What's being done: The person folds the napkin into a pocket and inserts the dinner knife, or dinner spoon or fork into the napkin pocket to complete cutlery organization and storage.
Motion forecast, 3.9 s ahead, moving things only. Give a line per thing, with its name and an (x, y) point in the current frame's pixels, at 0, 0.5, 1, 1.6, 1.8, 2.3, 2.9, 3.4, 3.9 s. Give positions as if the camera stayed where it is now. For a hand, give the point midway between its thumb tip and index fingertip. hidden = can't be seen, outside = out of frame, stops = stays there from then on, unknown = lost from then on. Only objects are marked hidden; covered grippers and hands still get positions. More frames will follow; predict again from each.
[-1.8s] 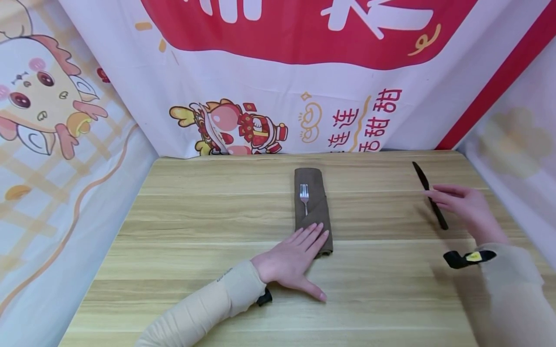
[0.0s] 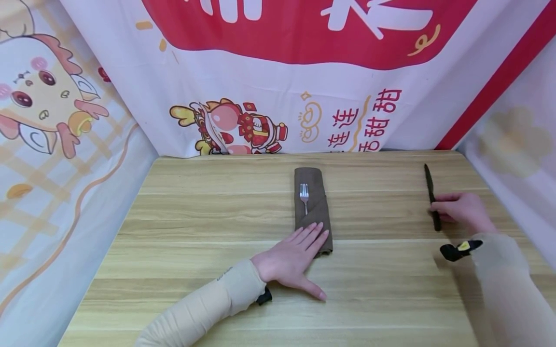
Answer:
dark dinner knife: (432, 198) (433, 196) (429, 196) (415, 172) (403, 166) (367, 168) (333, 182) (334, 186) (341, 180)
right hand: (427, 202) (428, 201) (424, 202) (410, 183) (398, 179) (359, 187) (326, 202) (331, 180) (338, 173)

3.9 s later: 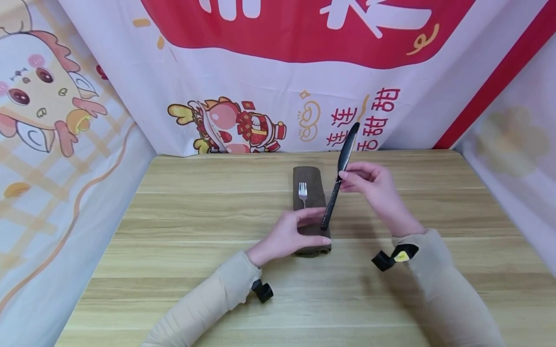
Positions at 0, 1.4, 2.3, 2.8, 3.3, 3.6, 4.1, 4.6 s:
dark dinner knife: (339, 179) (337, 150) (320, 164) (316, 176) (314, 190) (314, 197) stops
left hand: (324, 224) (323, 257) (322, 259) unknown
right hand: (336, 172) (334, 145) (317, 159) (313, 172) (311, 186) (310, 194) (311, 190) (310, 183)

